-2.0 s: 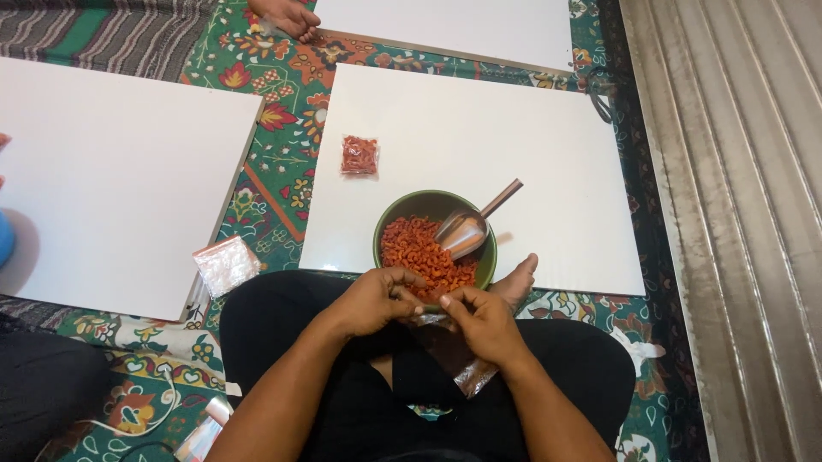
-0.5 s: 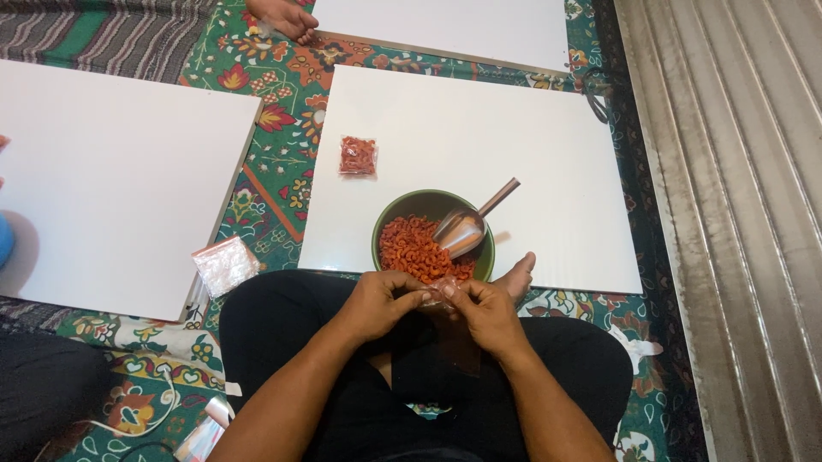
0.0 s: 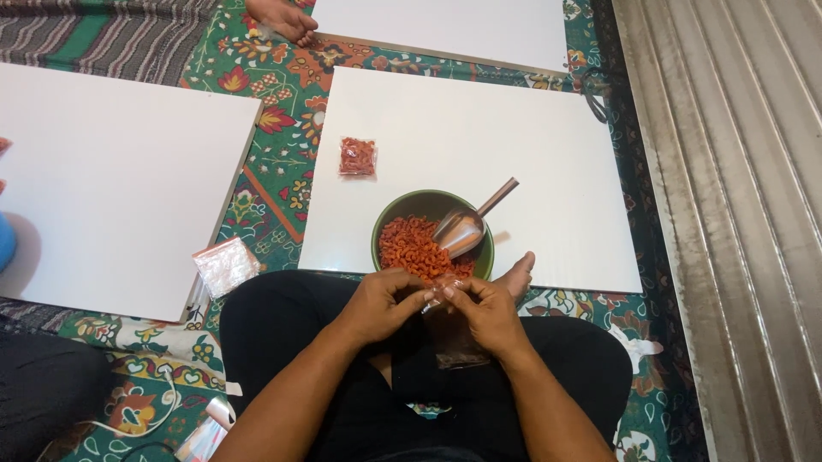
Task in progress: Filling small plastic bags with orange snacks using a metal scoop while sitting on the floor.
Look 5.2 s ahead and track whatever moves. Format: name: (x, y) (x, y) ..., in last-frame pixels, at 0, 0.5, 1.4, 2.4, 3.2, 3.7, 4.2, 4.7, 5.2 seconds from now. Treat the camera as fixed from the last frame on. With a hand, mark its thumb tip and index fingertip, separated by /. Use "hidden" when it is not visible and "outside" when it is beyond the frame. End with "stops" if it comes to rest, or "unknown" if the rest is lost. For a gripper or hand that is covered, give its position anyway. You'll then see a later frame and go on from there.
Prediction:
small clear plastic bag: (452, 326) (451, 321) (436, 290) (428, 282) (346, 180) (377, 184) (381, 197) (383, 186) (388, 185)
metal scoop: (464, 230) (464, 230) (464, 230) (464, 230) (464, 223) (466, 220) (478, 195) (464, 194) (456, 189)
left hand: (427, 296)/(426, 293) (429, 304)/(431, 290) (412, 280)/(411, 303) (404, 304)/(416, 295) (357, 206)/(369, 190) (393, 209)/(406, 192) (408, 220)/(417, 205) (413, 216)/(417, 198) (392, 208)/(405, 194)
right hand: (438, 291)/(436, 296) (443, 292)/(443, 297) (448, 290)/(462, 267) (431, 300)/(437, 304) (481, 195)/(484, 206) (499, 185)/(492, 198) (524, 156)/(511, 169) (514, 160)/(505, 171) (483, 177)/(477, 180)

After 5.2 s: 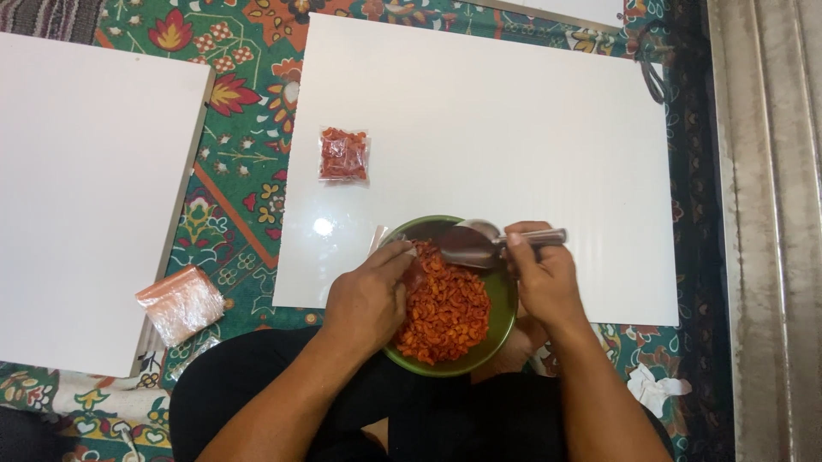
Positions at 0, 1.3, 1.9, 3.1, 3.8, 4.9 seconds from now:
metal scoop: (475, 244) (480, 272) (489, 262) (483, 281) (474, 272) (486, 271)
left hand: (393, 283)/(410, 257) (406, 292)/(416, 257) stops
right hand: (513, 238)/(504, 235) (550, 246)/(536, 252) (536, 239)/(528, 246) (528, 240)/(517, 249) (543, 251)/(531, 255) (527, 250)/(517, 255)

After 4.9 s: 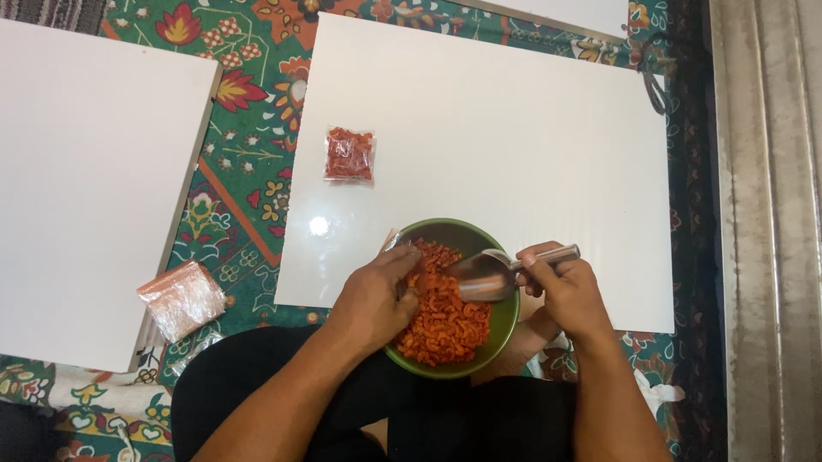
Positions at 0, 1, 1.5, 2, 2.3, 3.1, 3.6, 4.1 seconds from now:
small clear plastic bag: (392, 245) (386, 243) (391, 243) (391, 241) (390, 240) (381, 239) (385, 239) (355, 231)
metal scoop: (487, 276) (477, 275) (486, 256) (468, 262) (477, 279) (484, 276) (479, 267) (475, 253)
left hand: (409, 294)/(416, 254) (409, 296)/(417, 256) (406, 293)/(414, 252) (402, 288)/(411, 247) (405, 288)/(412, 250) (401, 295)/(417, 256) (400, 293)/(417, 252) (354, 265)/(366, 225)
right hand: (528, 256)/(518, 261) (545, 260)/(531, 258) (541, 244)/(533, 242) (497, 268)/(489, 254) (514, 260)/(504, 257) (554, 250)/(537, 251) (544, 273)/(537, 263) (493, 260)/(490, 249)

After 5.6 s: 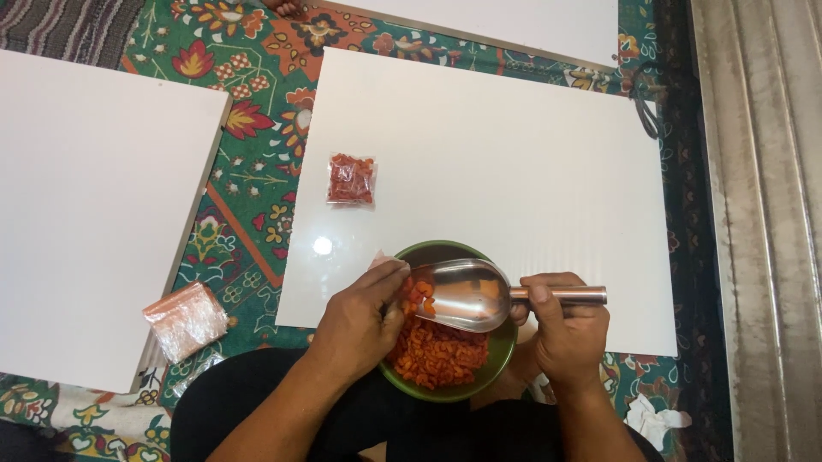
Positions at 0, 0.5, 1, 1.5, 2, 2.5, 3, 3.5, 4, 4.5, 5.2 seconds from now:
small clear plastic bag: (392, 267) (392, 267) (408, 278) (399, 277) (394, 271) (396, 276) (395, 270) (394, 272) (394, 270) (392, 270) (381, 275)
metal scoop: (467, 295) (466, 296) (459, 276) (481, 307) (487, 305) (465, 301) (469, 268) (486, 297) (485, 298) (473, 293) (489, 280)
left hand: (392, 312)/(405, 273) (391, 312)/(405, 269) (392, 308)/(404, 266) (391, 309)/(402, 267) (389, 316)/(405, 273) (390, 315)/(404, 272) (393, 302)/(407, 265) (392, 304)/(406, 266) (391, 305)/(407, 267) (390, 313)/(405, 271) (373, 294)/(389, 255)
right hand: (538, 287)/(526, 285) (537, 299)/(528, 290) (479, 291)/(470, 279) (527, 291)/(513, 292) (552, 263)/(530, 271) (532, 307)/(530, 297) (491, 280)/(488, 268) (528, 285)/(516, 286) (541, 260)/(523, 269) (545, 287)/(533, 282) (569, 271)/(549, 271)

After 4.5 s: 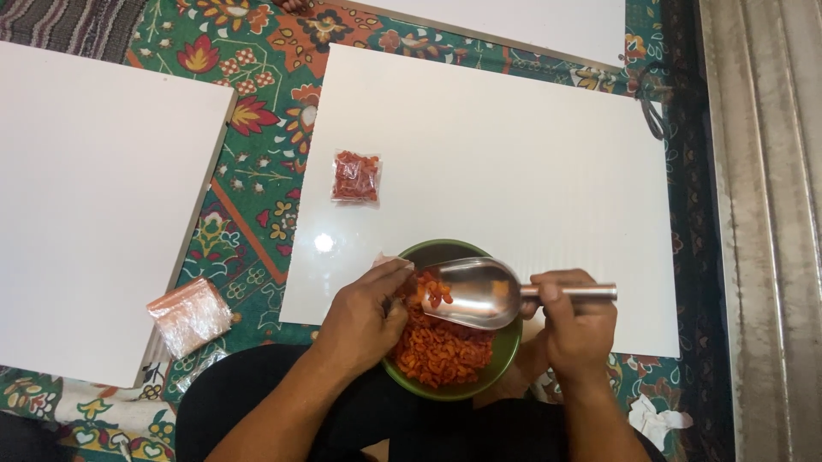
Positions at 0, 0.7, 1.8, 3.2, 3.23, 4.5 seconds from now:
small clear plastic bag: (396, 269) (384, 274) (368, 291) (425, 354) (428, 357) (445, 288)
metal scoop: (475, 293) (490, 280) (465, 286) (474, 297) (473, 295) (474, 288)
left hand: (394, 311)/(408, 270) (377, 293)/(393, 255) (337, 301)/(363, 253) (401, 373)/(431, 321) (400, 374)/(431, 323) (447, 324)/(445, 315)
right hand: (546, 287)/(534, 281) (570, 271)/(550, 271) (513, 256)/(503, 269) (516, 281)/(508, 303) (519, 279)/(516, 292) (439, 337)/(441, 320)

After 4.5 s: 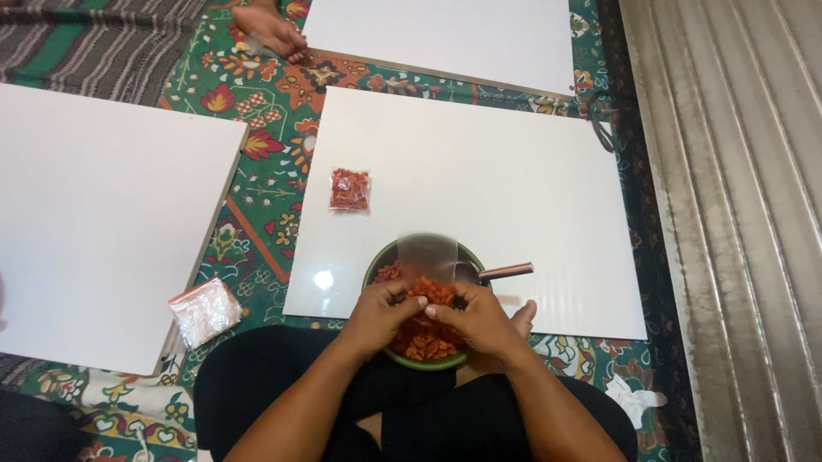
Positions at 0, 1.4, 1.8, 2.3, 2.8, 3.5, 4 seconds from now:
small clear plastic bag: (428, 272) (444, 324) (448, 373) (454, 411) (456, 406) outside outside
left hand: (431, 302)/(430, 297) (442, 361)/(438, 337) (449, 401)/(444, 382) (459, 447)/(455, 421) (456, 424)/(453, 404) outside outside
right hand: (425, 315)/(427, 302) (455, 339)/(450, 334) (469, 365)/(469, 356) (490, 403)/(493, 389) (473, 404)/(469, 397) outside outside

